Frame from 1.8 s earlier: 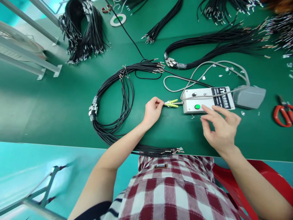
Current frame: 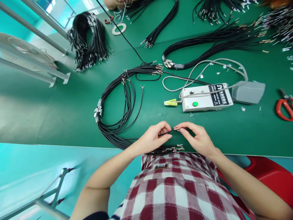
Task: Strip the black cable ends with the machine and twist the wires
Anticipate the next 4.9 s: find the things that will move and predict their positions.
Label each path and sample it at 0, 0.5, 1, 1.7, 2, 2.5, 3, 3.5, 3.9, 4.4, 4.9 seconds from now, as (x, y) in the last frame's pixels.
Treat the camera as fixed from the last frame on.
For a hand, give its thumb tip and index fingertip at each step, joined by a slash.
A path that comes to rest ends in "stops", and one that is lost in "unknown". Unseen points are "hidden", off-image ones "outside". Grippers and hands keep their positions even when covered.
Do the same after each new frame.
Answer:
black cable: (166, 133) (168, 125) (168, 124) (167, 123) (167, 123) (166, 125) (165, 122) (155, 105) (158, 104) (157, 104) (147, 104)
left hand: (172, 136)/(170, 133) (172, 123)/(171, 126) (174, 124)/(170, 126) (173, 122)/(168, 124) (172, 122)/(169, 121) (169, 120)/(166, 122) (166, 119)/(165, 122) (161, 102)/(159, 105) (162, 102)/(161, 104) (163, 102)/(161, 104) (151, 100)/(149, 102)
right hand: (180, 129)/(176, 129) (176, 120)/(174, 120) (173, 118)/(173, 121) (173, 120)/(172, 122) (169, 122)/(170, 123) (171, 123)/(171, 124) (170, 120)/(173, 121) (171, 99)/(174, 105) (170, 99)/(173, 105) (201, 111)/(197, 109) (196, 117)/(194, 114)

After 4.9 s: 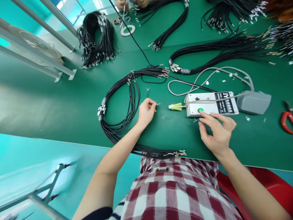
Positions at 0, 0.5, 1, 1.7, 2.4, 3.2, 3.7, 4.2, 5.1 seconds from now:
black cable: (152, 106) (146, 121) stops
black cable: hidden hidden (158, 149) (173, 130) (172, 128) (172, 127) (171, 127) (172, 128) (166, 126)
left hand: (155, 103)/(154, 104) (168, 139)/(168, 138) (149, 151)/(155, 150) (180, 132)/(176, 132) (176, 127)/(176, 131) (176, 128)/(175, 131) (175, 127)/(175, 131) (176, 129)/(175, 126) (170, 123)/(169, 125)
right hand: (201, 123)/(198, 120) (193, 128)/(190, 126) (192, 128)/(189, 127) (184, 128)/(182, 126) (179, 121)/(178, 123) (177, 124)/(176, 123) (177, 124)/(175, 125) (173, 128)/(174, 129) (178, 124)/(177, 121)

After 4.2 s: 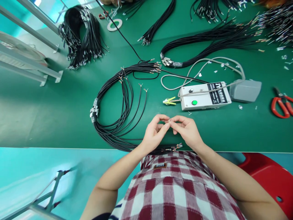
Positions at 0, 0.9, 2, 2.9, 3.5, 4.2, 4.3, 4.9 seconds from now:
black cable: (135, 114) (135, 114) (135, 114) (135, 114) (134, 102) (132, 110) stops
black cable: (140, 117) (140, 117) (140, 117) (140, 117) (136, 103) (136, 110) stops
black cable: (168, 123) (161, 121) (157, 104) (150, 104) (125, 93) (128, 108) (128, 108) hidden
black cable: hidden hidden hidden hidden hidden (156, 146) (158, 143) (171, 126)
left hand: (171, 123)/(170, 120) (165, 117)/(165, 120) (161, 101)/(161, 103) (155, 102)/(155, 104) (133, 94)/(132, 94) (150, 148)/(149, 147) (152, 146)/(151, 144) (174, 129)/(172, 127)
right hand: (168, 122)/(169, 123) (173, 118)/(172, 116) (172, 96)/(173, 102) (199, 110)/(197, 110) (190, 122)/(187, 120) (189, 123)/(186, 120) (189, 122)/(186, 120) (181, 123)/(178, 120)

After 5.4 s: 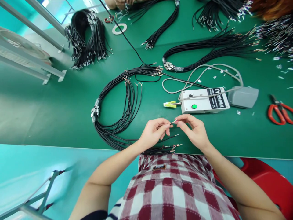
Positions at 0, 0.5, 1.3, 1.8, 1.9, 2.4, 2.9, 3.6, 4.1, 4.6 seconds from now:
black cable: (170, 124) (168, 124) (169, 126) (169, 125) (168, 125) (165, 121) (156, 106) (158, 106) (153, 106) (125, 97)
left hand: (172, 124)/(171, 127) (171, 122)/(170, 127) (176, 126)/(173, 124) (169, 126)/(171, 128) (168, 124)/(169, 126) (166, 119)/(167, 122) (162, 103)/(159, 105) (163, 103)/(162, 105) (157, 104)/(157, 106) (124, 86)/(118, 78)
right hand: (177, 122)/(175, 121) (173, 123)/(173, 123) (169, 125)/(172, 128) (170, 123)/(172, 127) (172, 123)/(172, 127) (169, 120)/(171, 123) (167, 101)/(173, 108) (192, 108)/(189, 104) (196, 114)/(193, 114) (187, 127)/(184, 125)

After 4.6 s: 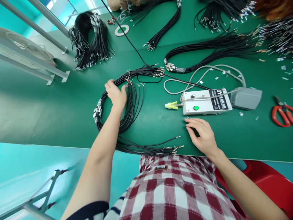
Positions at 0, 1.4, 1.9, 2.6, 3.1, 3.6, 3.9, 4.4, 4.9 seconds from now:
black cable: (163, 143) (167, 130) (168, 130) (168, 130) (169, 130) (169, 131) (169, 131) (168, 132) (166, 131)
left hand: (125, 86)/(120, 79) (172, 131)/(168, 132) (173, 130)/(166, 132) (173, 131)/(166, 133) (174, 127)/(171, 128) (171, 128)/(169, 131) (171, 128)/(168, 131) (171, 128)/(168, 131) (168, 126)/(165, 128)
right hand: (189, 128)/(186, 126) (176, 126)/(173, 128) (173, 128)/(171, 132) (172, 129)/(171, 131) (171, 130)/(172, 132) (173, 128)/(173, 132) (171, 132)/(172, 135) (171, 132)/(171, 137) (167, 130)/(168, 131)

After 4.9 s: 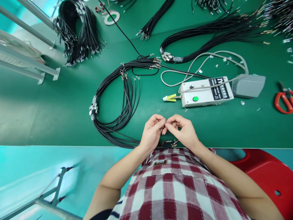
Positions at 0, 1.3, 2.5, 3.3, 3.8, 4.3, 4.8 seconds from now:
black cable: (164, 125) (163, 124) (166, 123) (162, 119) (158, 114) (155, 101) (157, 99)
left hand: (166, 119)/(163, 122) (164, 120)/(161, 122) (170, 122)/(169, 119) (167, 117)/(165, 119) (162, 111)/(161, 114) (161, 99)/(158, 100) (162, 98)/(160, 100)
right hand: (165, 124)/(166, 125) (163, 123)/(166, 125) (167, 123)/(167, 125) (176, 118)/(175, 117) (174, 108)/(173, 109) (172, 94)/(173, 101) (170, 93)/(174, 102)

